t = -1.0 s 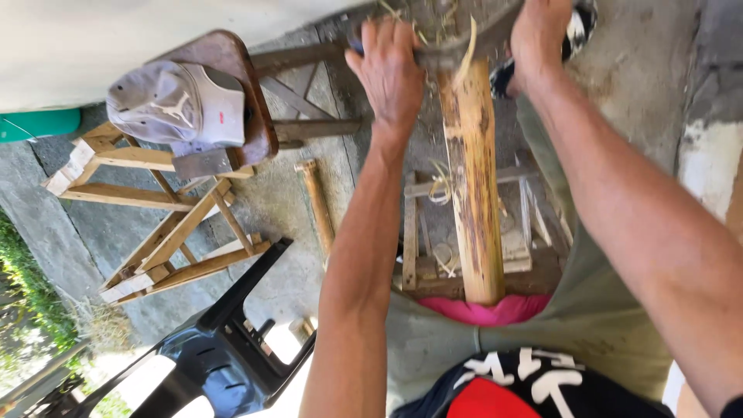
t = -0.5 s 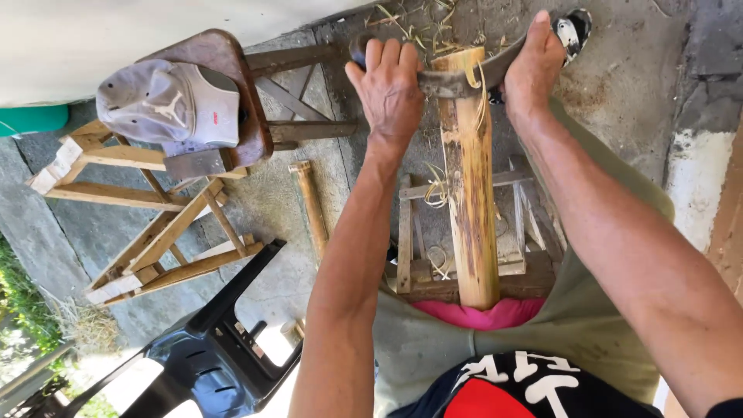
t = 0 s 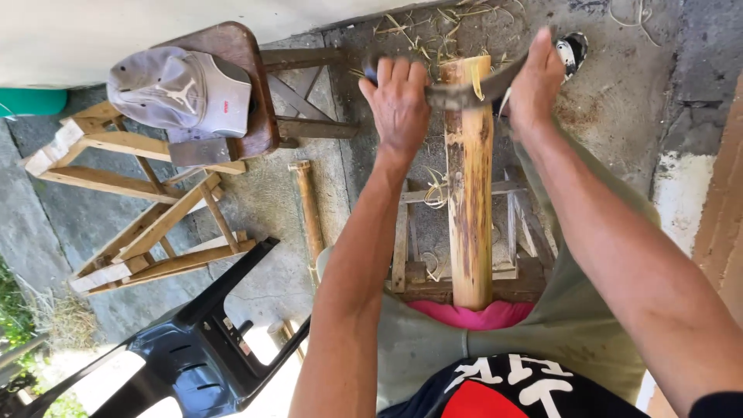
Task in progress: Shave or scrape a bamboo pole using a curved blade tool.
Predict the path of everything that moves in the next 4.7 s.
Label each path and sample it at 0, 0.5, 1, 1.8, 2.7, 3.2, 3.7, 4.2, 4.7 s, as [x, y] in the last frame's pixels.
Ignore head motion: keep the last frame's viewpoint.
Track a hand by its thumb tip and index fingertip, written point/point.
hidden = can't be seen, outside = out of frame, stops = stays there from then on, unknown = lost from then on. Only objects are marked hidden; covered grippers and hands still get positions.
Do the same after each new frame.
curved machete blade: [457, 96] [463, 133] [468, 119] [467, 77] [467, 131] [470, 138] [460, 111] [458, 97] [392, 123]
left hand: [420, 76]/[420, 75] [416, 112]/[416, 122] [417, 107]/[419, 109] [417, 77]/[415, 81] [420, 120]/[420, 130] [421, 117]/[422, 129] [413, 100]/[412, 106] [407, 84]/[408, 89] [373, 159]/[366, 165]
right hand: [548, 34]/[527, 57] [541, 60]/[520, 82] [545, 40]/[530, 69] outside/[535, 19] [534, 47]/[529, 75] [543, 60]/[529, 88] [534, 33]/[522, 63] [539, 25]/[520, 54] [472, 156]/[504, 133]

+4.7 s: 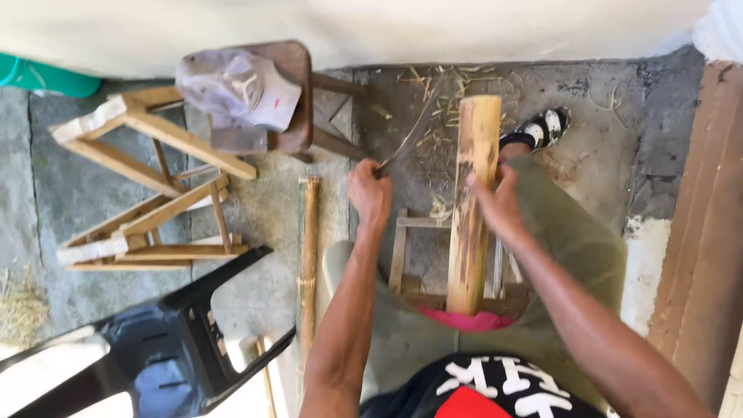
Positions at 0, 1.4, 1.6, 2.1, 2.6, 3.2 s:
curved machete blade: [409, 137] [389, 259] [386, 257] [389, 244] [405, 279] [380, 266]
thick shaved bamboo pole: [472, 207] [466, 193] [477, 187] [474, 194] [471, 202] [477, 217]
left hand: [386, 166]/[379, 171] [371, 268]/[363, 275] [365, 262]/[359, 270] [367, 253]/[362, 264] [373, 282]/[365, 295] [352, 277]/[348, 289]
right hand: [475, 174]/[500, 162] [458, 233]/[493, 220] [459, 230]/[492, 213] [462, 236]/[478, 210] [454, 226]/[486, 202] [461, 176]/[461, 166]

